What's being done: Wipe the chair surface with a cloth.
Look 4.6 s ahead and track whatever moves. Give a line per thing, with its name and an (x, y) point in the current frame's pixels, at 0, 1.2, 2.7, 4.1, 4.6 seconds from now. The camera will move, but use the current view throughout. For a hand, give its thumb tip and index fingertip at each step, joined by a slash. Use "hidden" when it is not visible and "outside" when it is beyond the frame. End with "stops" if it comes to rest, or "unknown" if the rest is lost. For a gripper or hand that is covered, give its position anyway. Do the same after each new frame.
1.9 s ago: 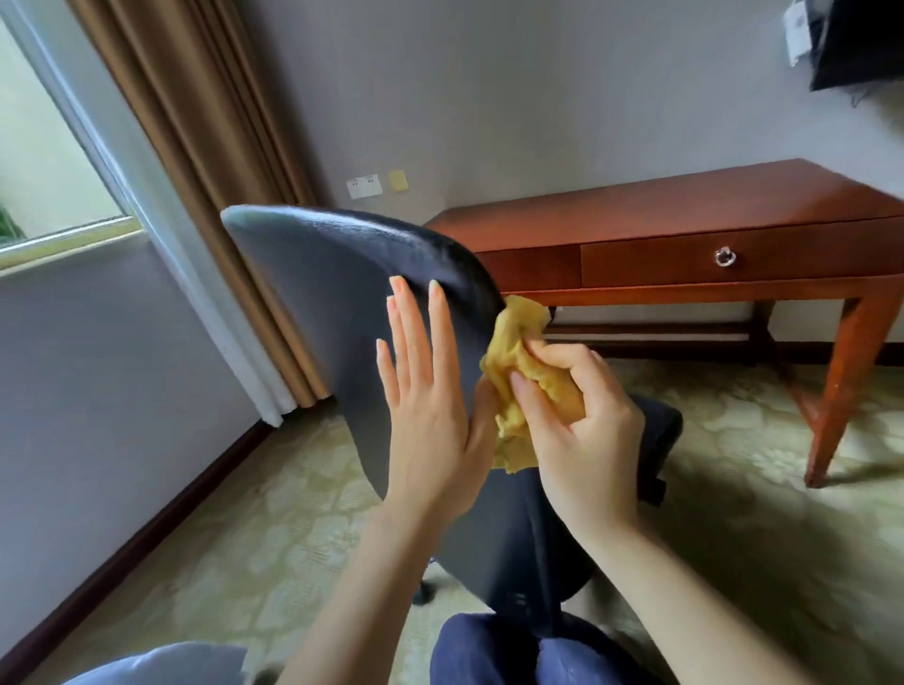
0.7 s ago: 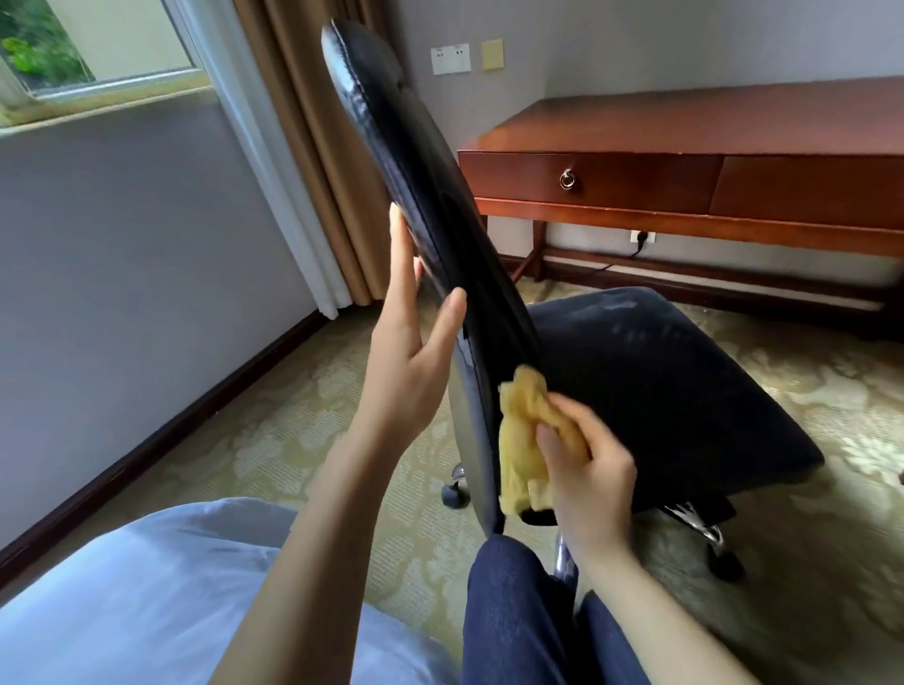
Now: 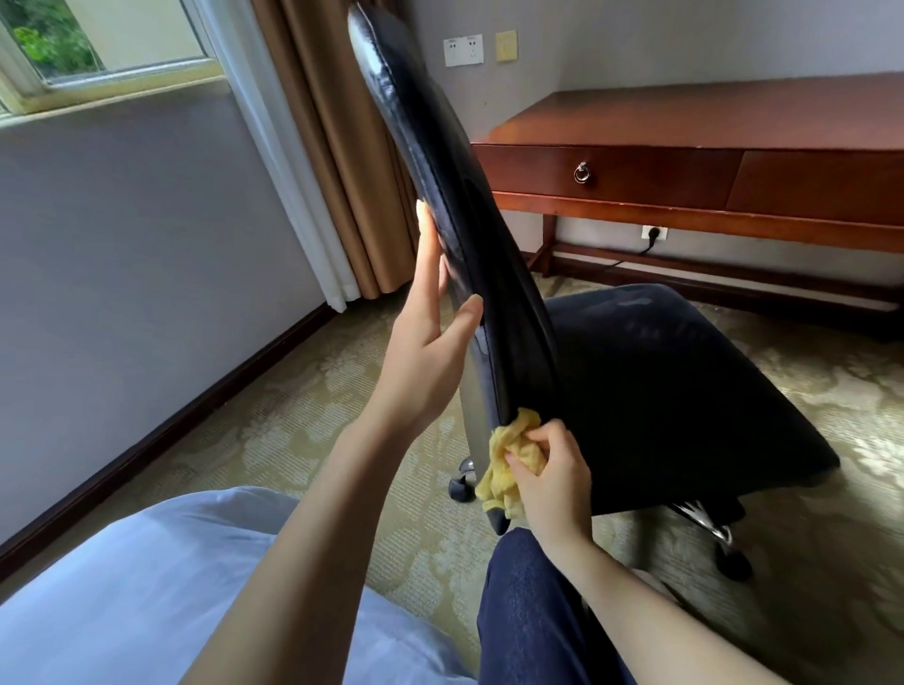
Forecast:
yellow cloth: (508, 460) (504, 478) (699, 94) outside outside
black office chair: (551, 360) (551, 372) (558, 187) (562, 221) (682, 254)
left hand: (474, 298)/(424, 201) (495, 486)/(498, 472) (676, 106)/(689, 76) (455, 70)/(372, 18) outside
right hand: (506, 453)/(523, 445) (492, 484)/(506, 463) (697, 48)/outside outside outside

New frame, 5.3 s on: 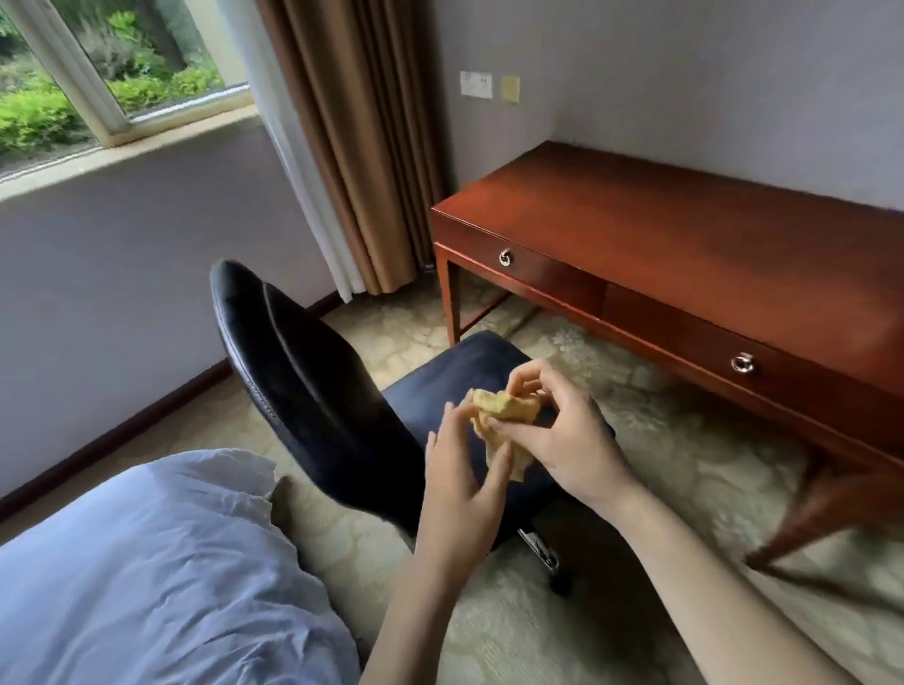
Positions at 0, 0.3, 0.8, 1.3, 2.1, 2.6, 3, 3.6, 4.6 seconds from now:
yellow cloth: (504, 424) (800, 530) outside hidden hidden hidden hidden hidden hidden
left hand: (512, 439)/(506, 409) (817, 530)/(795, 481) outside unknown
right hand: (482, 418)/(501, 398) (801, 504)/(844, 498) unknown

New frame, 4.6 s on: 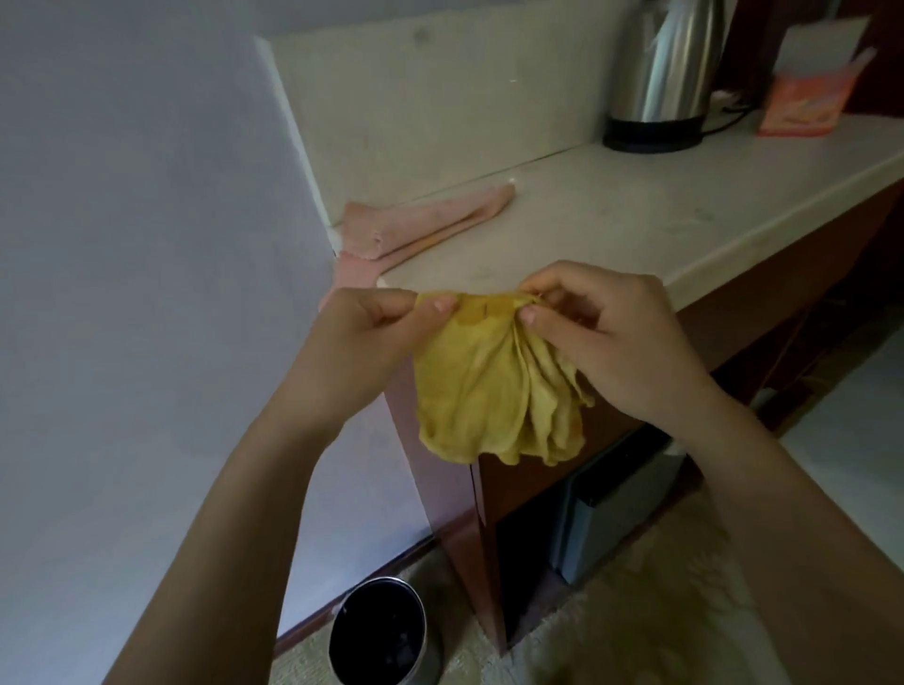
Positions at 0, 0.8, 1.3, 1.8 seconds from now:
yellow cloth: (494, 376) (377, 232) (517, 268) (539, 266)
left hand: (450, 292)/(466, 324) (357, 165)/(372, 146) (514, 220)/(521, 210) (515, 274)/(501, 248)
right hand: (518, 309)/(505, 304) (453, 170)/(441, 128) (534, 232)/(538, 195) (548, 274)/(493, 253)

